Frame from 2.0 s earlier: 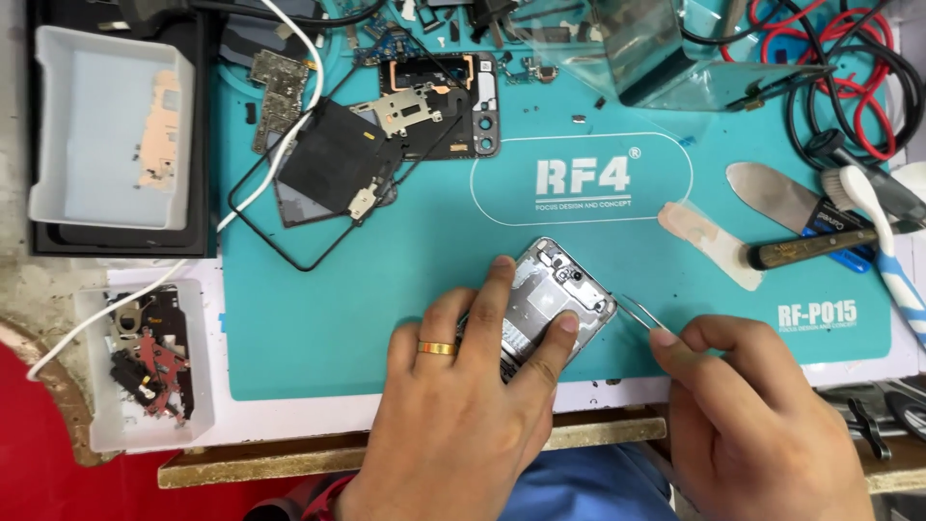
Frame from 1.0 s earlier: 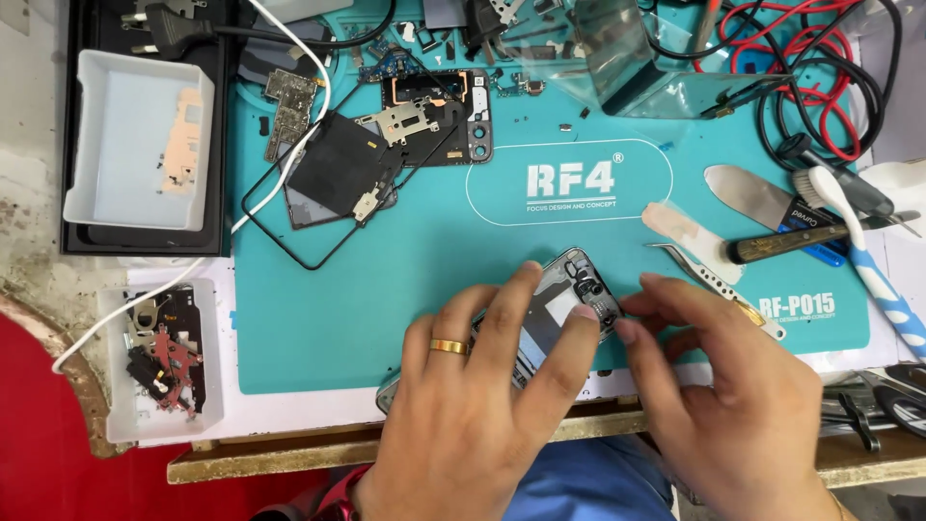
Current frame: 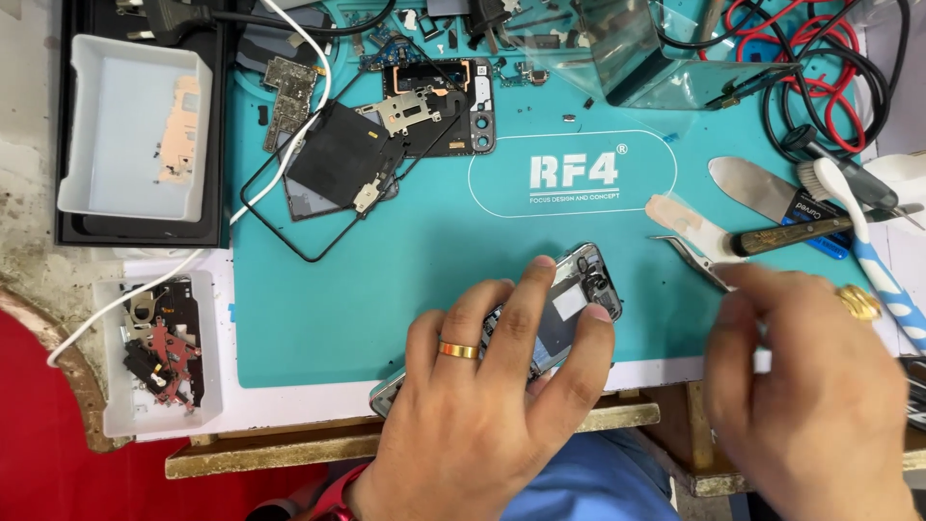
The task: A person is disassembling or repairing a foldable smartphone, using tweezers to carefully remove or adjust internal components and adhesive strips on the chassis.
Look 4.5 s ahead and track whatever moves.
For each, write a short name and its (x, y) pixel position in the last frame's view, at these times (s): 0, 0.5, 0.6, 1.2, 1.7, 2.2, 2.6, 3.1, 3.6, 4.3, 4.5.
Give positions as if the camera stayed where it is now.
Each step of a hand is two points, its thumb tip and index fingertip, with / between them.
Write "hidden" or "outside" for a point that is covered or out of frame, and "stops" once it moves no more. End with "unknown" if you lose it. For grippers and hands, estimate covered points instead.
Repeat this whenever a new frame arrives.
foldable smartphone chassis: (499, 339) (498, 311) (502, 306) (494, 306) (494, 306) (503, 306) stops
curved metal tweezers: (709, 271) (695, 272) (695, 280) (674, 312) (640, 324) (654, 322) (648, 308) (644, 310) (643, 307) (629, 318) (643, 313)
left hand: (579, 331)/(593, 313) (522, 333)/(599, 291) (518, 353)/(600, 280) (514, 368)/(524, 262) (506, 366)/(512, 257) (506, 362)/(512, 262) (510, 358)/(513, 265) (509, 361)/(512, 267) (509, 359)/(511, 270) (506, 363)/(510, 268) (510, 356)/(510, 272)
right hand: (733, 310)/(720, 263) (712, 285)/(708, 251) (731, 293)/(715, 266) (716, 334)/(653, 318) (692, 323)/(638, 319) (705, 333)/(649, 324) (663, 314)/(645, 317) (663, 318)/(644, 320) (665, 308)/(645, 316) (665, 327)/(641, 325) (671, 319)/(647, 315)

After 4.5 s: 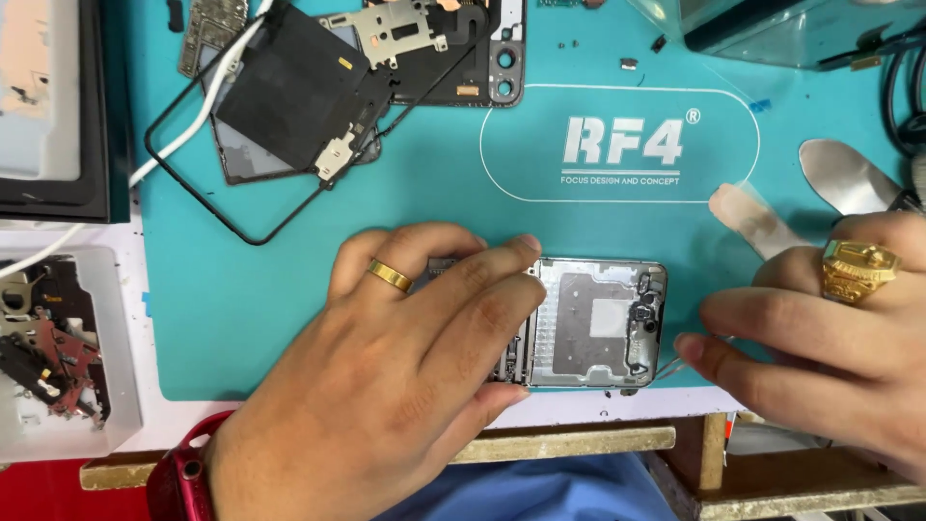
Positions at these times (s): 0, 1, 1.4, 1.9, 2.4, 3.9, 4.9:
foldable smartphone chassis: (517, 321) (505, 325) (522, 317) (522, 317) (522, 317) (537, 324) (542, 328)
curved metal tweezers: (699, 350) (720, 367) (805, 374) (804, 364) (756, 366) (715, 378) (741, 364)
left hand: (517, 388)/(532, 291) (519, 393)/(531, 292) (721, 414)/(746, 400) (732, 407)/(736, 393) (667, 473)/(684, 458) (646, 403)/(674, 416) (669, 392)/(686, 392)
right hand: (726, 354)/(694, 345) (787, 355)/(719, 346) (827, 345)/(825, 339) (814, 371)/(810, 345) (778, 381)/(740, 359) (779, 380)/(732, 366) (786, 363)/(751, 350)

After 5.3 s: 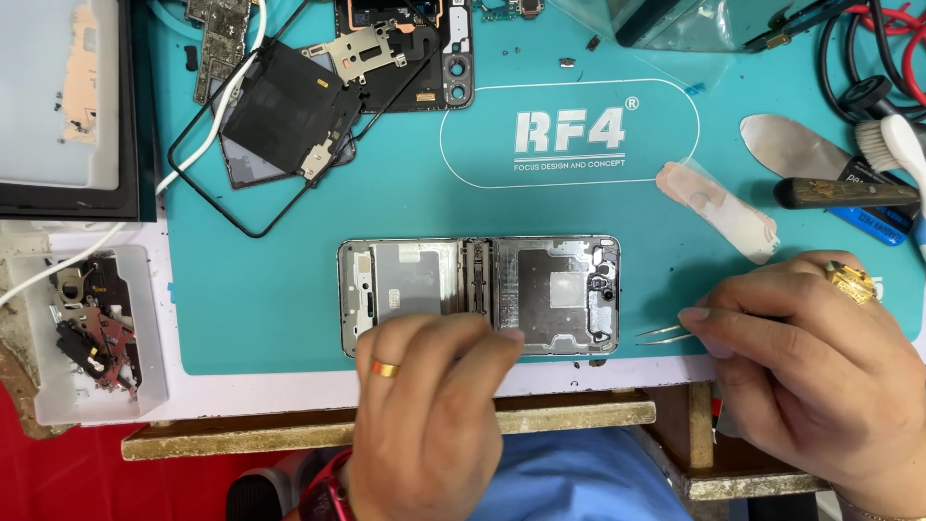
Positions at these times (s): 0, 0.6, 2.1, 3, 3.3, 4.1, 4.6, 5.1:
foldable smartphone chassis: (477, 297) (477, 297) (460, 305) (454, 305) (455, 305) (450, 308) (465, 352) (444, 316)
curved metal tweezers: (684, 331) (690, 339) (635, 344) (635, 329) (638, 329) (652, 351) (717, 343) (782, 335)
left hand: (464, 349)/(512, 339) (593, 438)/(602, 426) (497, 372)/(445, 255) (485, 372)/(441, 261) (484, 375)/(438, 260) (484, 374)/(432, 265) (447, 346)/(461, 345) (492, 371)/(436, 258)
right hand: (729, 328)/(697, 320) (723, 351)/(689, 338) (694, 350)/(640, 337) (684, 323)/(651, 322) (694, 323)/(633, 328) (717, 337)/(661, 339) (718, 438)/(659, 381) (736, 374)/(741, 329)

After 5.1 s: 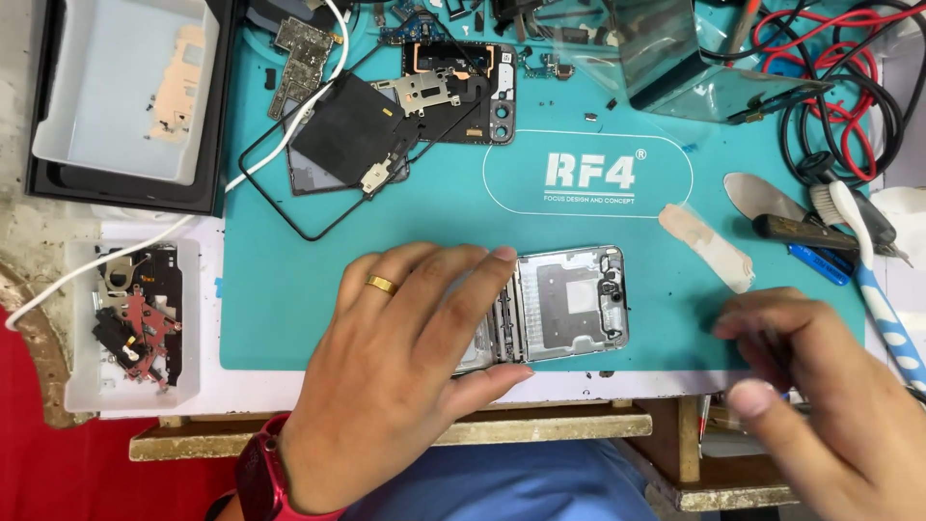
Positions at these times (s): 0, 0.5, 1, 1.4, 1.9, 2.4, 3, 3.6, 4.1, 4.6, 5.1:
foldable smartphone chassis: (503, 311) (507, 310) (508, 294) (512, 296) (516, 298) (514, 292) (523, 303) (518, 311) stops
curved metal tweezers: (770, 347) (691, 365) (667, 365) (661, 366) (668, 373) (661, 371) (740, 354) (735, 348) (709, 357) (664, 364) (648, 370)
left hand: (534, 366)/(508, 259) (522, 365)/(515, 266) (526, 349)/(513, 256) (528, 348)/(513, 253) (530, 349)/(510, 263) (529, 342)/(513, 263) (592, 336)/(607, 355) (597, 342)/(606, 354) (591, 359)/(599, 374) (526, 425)/(505, 401) (486, 362)/(453, 277)
right hand: (734, 380)/(735, 343) (706, 388)/(662, 348) (671, 396)/(643, 351) (672, 399)/(639, 348) (686, 402)/(646, 362) (673, 403)/(637, 357) (734, 356)/(719, 329) (739, 353)/(705, 324) (724, 370)/(681, 337) (682, 390)/(632, 355) (650, 392)/(615, 354)

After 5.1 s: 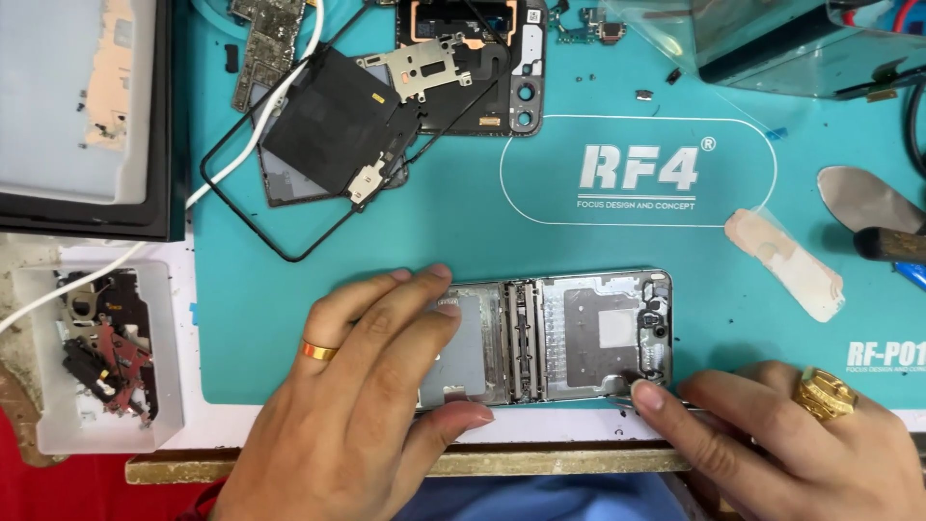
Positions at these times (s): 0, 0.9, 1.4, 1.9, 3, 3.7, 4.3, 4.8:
curved metal tweezers: (687, 405) (758, 410) (730, 407) (687, 408) (685, 412) (674, 408) (757, 397) (758, 400)
left hand: (489, 404)/(447, 309) (675, 417)/(682, 407) (595, 404)/(618, 405) (485, 494)/(464, 437) (473, 407)/(432, 328) (473, 405)/(434, 332) (646, 428)/(656, 415) (585, 418)/(613, 412)
right hand: (687, 429)/(647, 386) (756, 417)/(721, 390) (733, 418)/(699, 388) (675, 441)/(644, 389) (679, 435)/(644, 392) (670, 429)/(630, 392) (755, 395)/(727, 373) (755, 397)/(725, 375)

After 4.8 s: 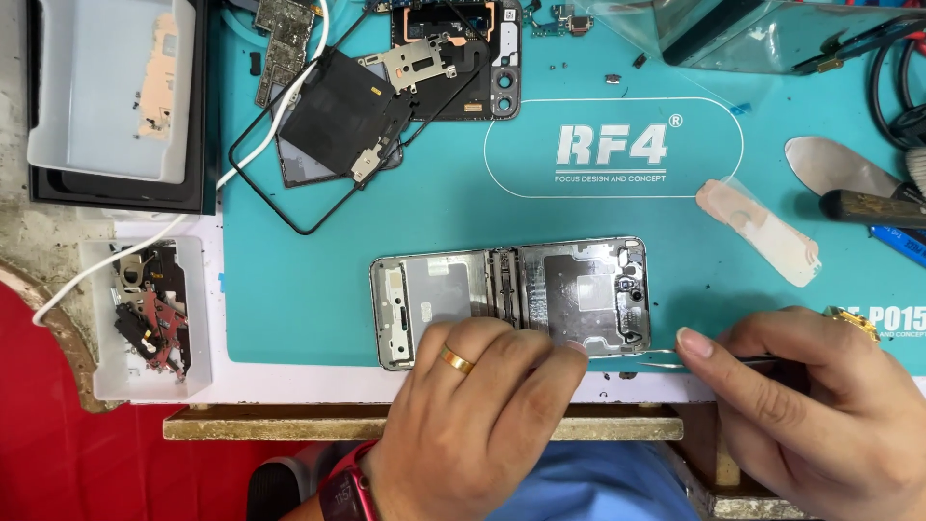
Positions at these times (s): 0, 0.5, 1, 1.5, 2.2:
curved metal tweezers: (726, 362) (695, 368) (705, 364) (693, 363) (649, 376)
left hand: (544, 359)/(572, 356) (551, 368)/(570, 364) (592, 365)/(595, 358) (531, 378)/(542, 390) (472, 369)/(434, 276)
right hand: (727, 361)/(693, 337) (699, 374)/(671, 343) (712, 366)/(675, 340) (695, 377)/(659, 340) (654, 399)/(613, 355)

